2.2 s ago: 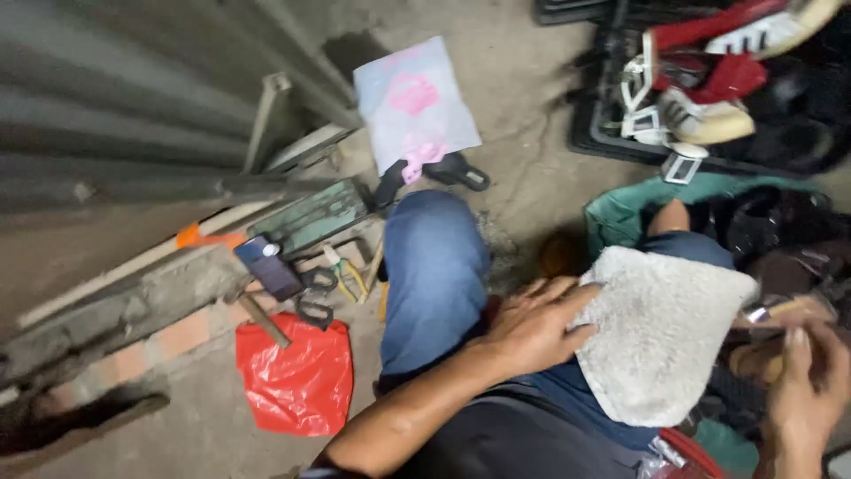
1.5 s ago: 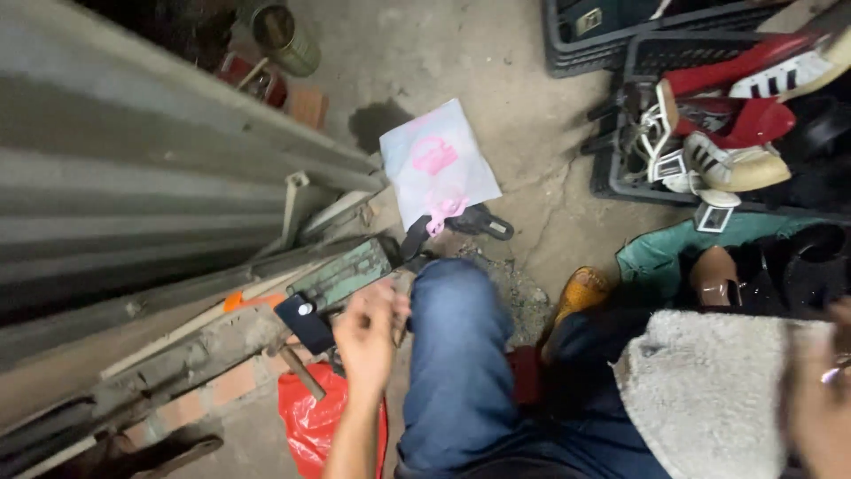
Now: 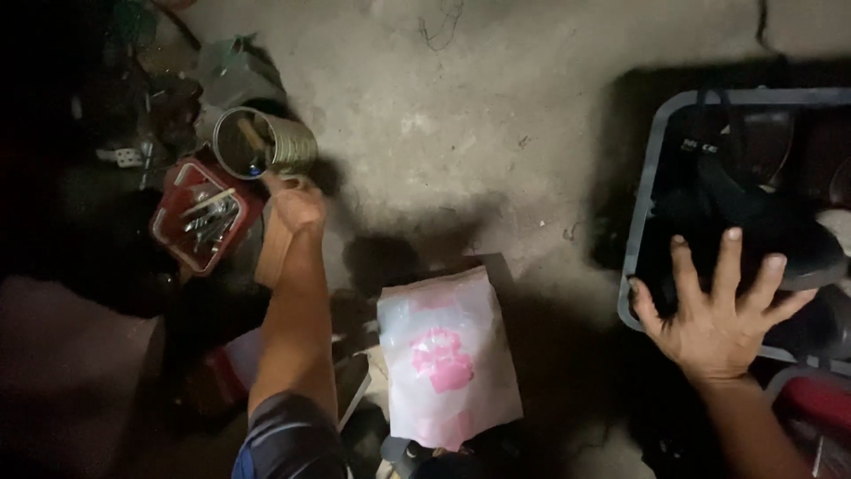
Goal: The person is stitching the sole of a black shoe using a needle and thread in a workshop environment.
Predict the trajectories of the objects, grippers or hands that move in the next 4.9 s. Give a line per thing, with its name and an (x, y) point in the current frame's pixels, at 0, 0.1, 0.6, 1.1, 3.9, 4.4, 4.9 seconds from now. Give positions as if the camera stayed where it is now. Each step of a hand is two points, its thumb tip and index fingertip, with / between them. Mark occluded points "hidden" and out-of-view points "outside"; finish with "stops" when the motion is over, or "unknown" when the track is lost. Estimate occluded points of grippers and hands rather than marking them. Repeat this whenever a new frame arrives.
ribbed metal tin can of tools: (262, 144) (262, 141) (355, 163) (494, 425) outside stops
wooden-handled stitching awl: (250, 134) (249, 133) (353, 157) (499, 463) outside outside outside
left hand: (306, 182)/(275, 164) (280, 177)/(248, 167) (379, 187)/(373, 193) (511, 429)/(491, 415) outside outside outside
right hand: (636, 282)/(681, 236) (637, 283)/(683, 236) (629, 282)/(671, 234) outside/(740, 454) unknown

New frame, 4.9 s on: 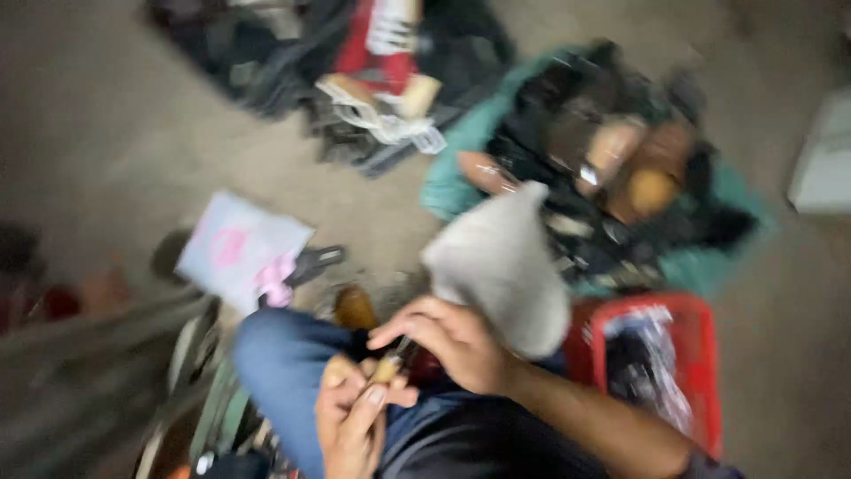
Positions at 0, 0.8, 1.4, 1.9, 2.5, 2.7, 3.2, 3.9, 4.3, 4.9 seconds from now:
wooden-handled stitching awl: (390, 366) (300, 356) (253, 351) (258, 384) (313, 360) (330, 353) (286, 417) (340, 387) (339, 384) hidden
black slide sandal with white dashes: (632, 362) (632, 360) (664, 279) (306, 394) (298, 406) (337, 351) (370, 328) (372, 331) (369, 330) (306, 377)
white stitching thread: hidden hidden hidden (309, 389) (406, 355) (337, 373) (353, 337) (357, 337) (356, 339) (345, 332)
left hand: (381, 388)/(362, 388) (191, 308)/(231, 322) (254, 321)/(270, 330) (263, 351)/(275, 336) (269, 337)/(269, 322) (312, 316)/(311, 315) (299, 424)/(297, 396) (356, 380)/(349, 353) (357, 374)/(352, 350) (298, 411)/(305, 383)
right hand: (404, 325)/(381, 341) (610, 372)/(610, 384) (679, 341)/(666, 337) (346, 387)/(341, 352) (412, 374)/(421, 391) (408, 457)/(365, 313) (402, 377)/(401, 306) (402, 379)/(401, 321) (402, 377)/(399, 318) (328, 453)/(299, 394)

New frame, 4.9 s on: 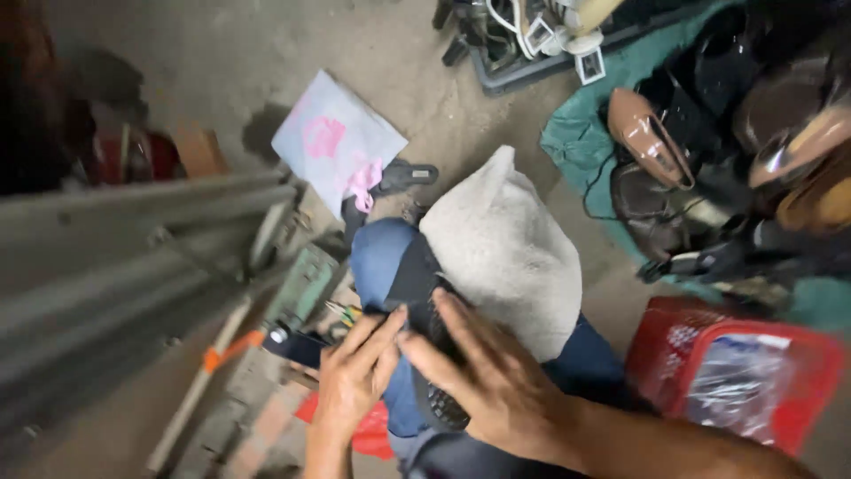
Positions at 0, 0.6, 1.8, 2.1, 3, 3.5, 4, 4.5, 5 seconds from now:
wooden-handled stitching awl: hidden hidden hidden (379, 305) (373, 355) (409, 338) (429, 366) (421, 349) (415, 368)
black slide sandal with white dashes: (428, 326) (425, 328) (414, 327) (425, 326) (420, 332) (449, 318) (457, 317) (454, 318) (446, 316)
white stitching thread: (460, 279) (447, 266) (430, 271) (430, 279) (398, 313) (416, 305) (426, 305) (422, 303) (475, 289)
left hand: (389, 337)/(402, 313) (391, 300)/(375, 322) (392, 303)/(388, 263) (402, 304)/(367, 279) (400, 332)/(375, 332) (411, 325)/(406, 299) (432, 353)/(432, 348) (419, 332)/(414, 319) (440, 346)/(441, 352)
right hand: (431, 403)/(414, 337) (442, 365)/(404, 335) (445, 279)/(430, 269) (447, 289)/(427, 257) (458, 404)/(415, 361) (487, 388)/(464, 336) (495, 387)/(480, 335) (505, 380)/(477, 339) (512, 375)/(503, 298)

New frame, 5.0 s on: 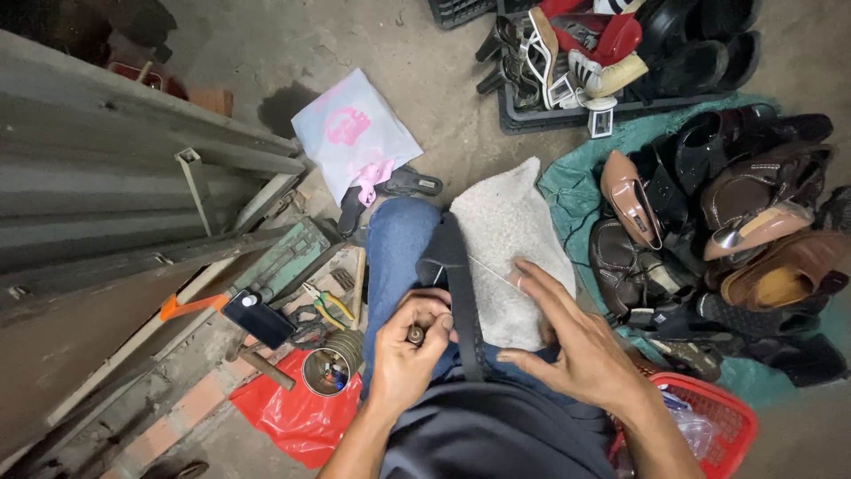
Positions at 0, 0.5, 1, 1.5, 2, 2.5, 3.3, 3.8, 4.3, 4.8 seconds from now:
wooden-handled stitching awl: (416, 334) (426, 334) (415, 336) (432, 332) (444, 327) (406, 296) (447, 298) (441, 290) (413, 281) (385, 273)
black slide sandal with white dashes: (456, 290) (474, 290) (475, 293) (495, 286) (506, 280) (515, 265) (511, 269) (510, 269) (480, 277) (427, 296)
white stitching thread: (489, 270) (463, 276) (452, 278) (467, 276) (479, 273) (470, 273) (468, 258) (466, 256) (449, 271) (566, 222)
left hand: (444, 318)/(445, 323) (453, 322)/(454, 323) (441, 320)/(446, 319) (459, 318)/(463, 314) (471, 313)/(476, 311) (420, 317)/(413, 292) (451, 320)/(463, 271) (444, 318)/(459, 269) (428, 269)/(454, 253) (400, 278)/(388, 259)
right hand: (506, 356)/(515, 281) (625, 267)/(640, 249) (528, 256)/(517, 275) (540, 376)/(533, 277) (560, 356)/(554, 332) (546, 285)/(546, 272) (537, 294)/(533, 277) (527, 299)/(536, 261) (487, 336)/(496, 261) (540, 268)/(548, 261)

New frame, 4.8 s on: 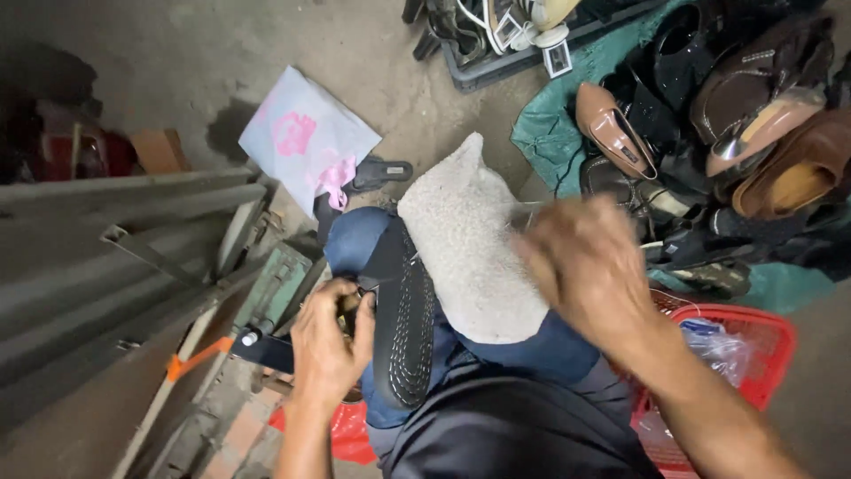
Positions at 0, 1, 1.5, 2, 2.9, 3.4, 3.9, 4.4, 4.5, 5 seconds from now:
wooden-handled stitching awl: (351, 302) (365, 293) (364, 299) (347, 328) (385, 328) (414, 351) (412, 322) (378, 353) (395, 346) (397, 334)
black slide sandal with white dashes: (402, 314) (405, 311) (406, 313) (412, 311) (432, 304) (448, 289) stops
white stitching thread: (525, 204) (424, 268) (427, 272) (429, 276) (398, 289) (410, 283) (415, 283) (414, 288) (413, 283) (422, 287)
left hand: (370, 303)/(351, 287) (385, 290)/(378, 237) (389, 295)/(369, 244) (366, 344)/(314, 308) (380, 312)/(385, 297) (411, 332)/(405, 307) (405, 298)/(405, 295) (395, 327)/(391, 324) (411, 317)/(404, 317) (420, 318)/(416, 328)
right hand: (508, 263)/(516, 251) (439, 271)/(412, 242) (435, 273)/(393, 254) (473, 294)/(453, 288) (470, 367)/(454, 270) (491, 349)/(483, 292) (484, 352)/(484, 296) (499, 344)/(493, 284) (497, 349)/(491, 288) (494, 359)/(486, 300)

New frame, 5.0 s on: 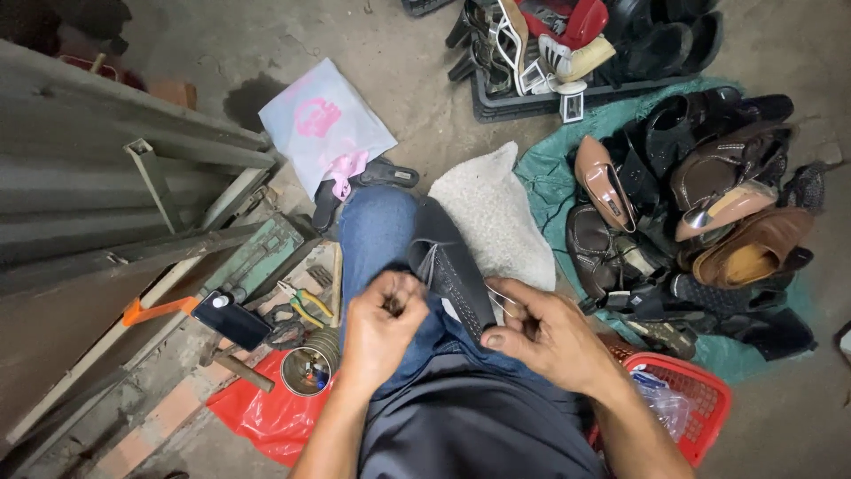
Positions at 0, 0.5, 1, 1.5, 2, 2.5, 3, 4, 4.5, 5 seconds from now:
wooden-handled stitching awl: (394, 305) (426, 330) (459, 330) (462, 321) (381, 292) (428, 294) (428, 293) (386, 263) (375, 271) (370, 267)
black slide sandal with white dashes: (453, 270) (454, 280) (474, 278) (477, 271) (489, 253) (490, 256) (488, 255) (443, 268) (420, 283) (412, 274)
white stitching thread: (428, 263) (627, 290) (485, 319) (484, 311) (448, 255) (451, 252) (448, 254) (423, 257) (431, 247) (440, 238)
left hand: (418, 294)/(413, 303) (459, 323)/(460, 329) (481, 326)/(470, 331) (480, 319)/(474, 322) (388, 310)/(387, 290) (442, 317)/(449, 267) (438, 322)/(447, 267) (407, 262)/(425, 247) (389, 271)/(403, 256) (390, 256)/(405, 249)
right hand: (486, 337)/(483, 290) (668, 273)/(644, 321) (526, 359)/(516, 295) (521, 351)/(525, 308) (525, 279)/(533, 304) (522, 284)/(534, 313) (520, 287)/(523, 301) (445, 335)/(460, 258) (541, 267)/(564, 230) (410, 344)/(433, 270)

